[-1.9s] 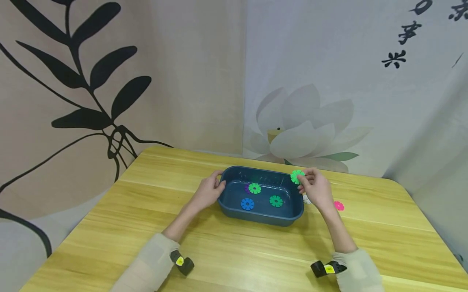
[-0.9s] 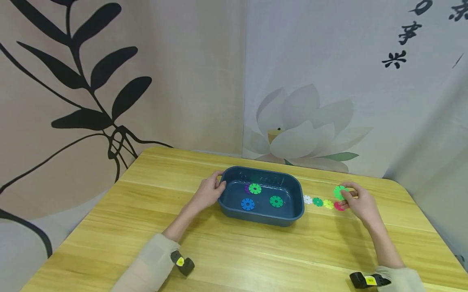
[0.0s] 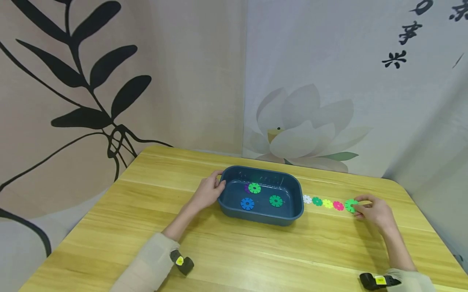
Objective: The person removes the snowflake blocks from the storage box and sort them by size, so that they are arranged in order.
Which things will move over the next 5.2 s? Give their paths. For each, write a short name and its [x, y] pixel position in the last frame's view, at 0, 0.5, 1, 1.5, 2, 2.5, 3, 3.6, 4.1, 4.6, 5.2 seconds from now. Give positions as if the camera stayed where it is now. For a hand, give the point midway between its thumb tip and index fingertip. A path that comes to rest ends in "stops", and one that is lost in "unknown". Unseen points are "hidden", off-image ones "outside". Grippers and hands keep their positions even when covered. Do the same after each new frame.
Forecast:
large dark green snowflake block: [276, 200] [276, 200] [276, 200] [276, 200] [276, 200] [276, 200] [276, 200] [276, 200] [272, 201] [280, 184] [309, 179]
right hand: [351, 204] [351, 205] [350, 203] [336, 192] [308, 186] [284, 184] [267, 188] [264, 199] [263, 199] [273, 182] [305, 177]

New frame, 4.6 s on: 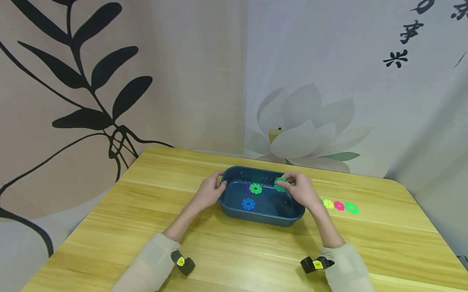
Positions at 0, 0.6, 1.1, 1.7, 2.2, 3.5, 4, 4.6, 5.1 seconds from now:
large dark green snowflake block: [281, 184] [310, 180] [332, 186] [351, 195] [363, 203] [365, 210] stops
right hand: [274, 183] [306, 177] [329, 183] [347, 192] [360, 199] [366, 208] [357, 198] [326, 188] [301, 185]

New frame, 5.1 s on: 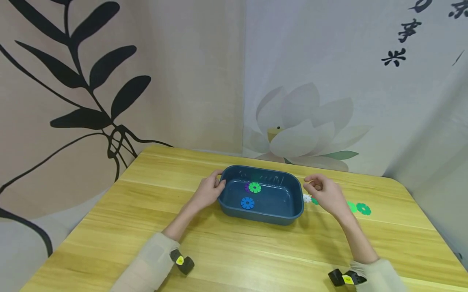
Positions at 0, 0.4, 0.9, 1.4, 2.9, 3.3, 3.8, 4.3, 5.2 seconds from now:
blue snowflake block: [247, 203] [247, 203] [247, 203] [247, 203] [280, 183] [302, 179] [328, 183] [350, 192] [378, 207]
right hand: [300, 183] [278, 184] [253, 192] [243, 199] [276, 184] [298, 178] [325, 181] [345, 190] [377, 203]

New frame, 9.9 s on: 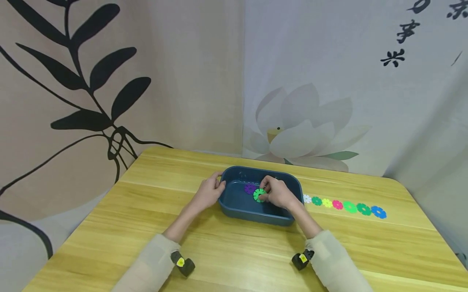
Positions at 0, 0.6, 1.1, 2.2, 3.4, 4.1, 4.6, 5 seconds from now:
large light green snowflake block: [260, 195] [271, 181] [296, 176] [356, 192] [392, 213] stops
right hand: [256, 193] [266, 179] [292, 174] [353, 189] [392, 210] [392, 206] [359, 192] [327, 183]

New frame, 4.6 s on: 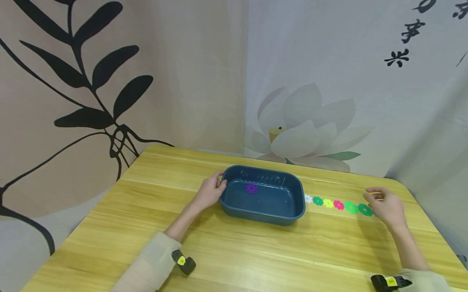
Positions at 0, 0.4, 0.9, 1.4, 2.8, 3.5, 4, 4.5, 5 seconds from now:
purple snowflake block: [252, 188] [252, 188] [252, 188] [252, 188] [253, 194] [273, 178] [306, 172] [343, 183] [377, 195]
right hand: [360, 193] [329, 183] [290, 179] [258, 184] [249, 192] [269, 176] [302, 170] [340, 180] [374, 194]

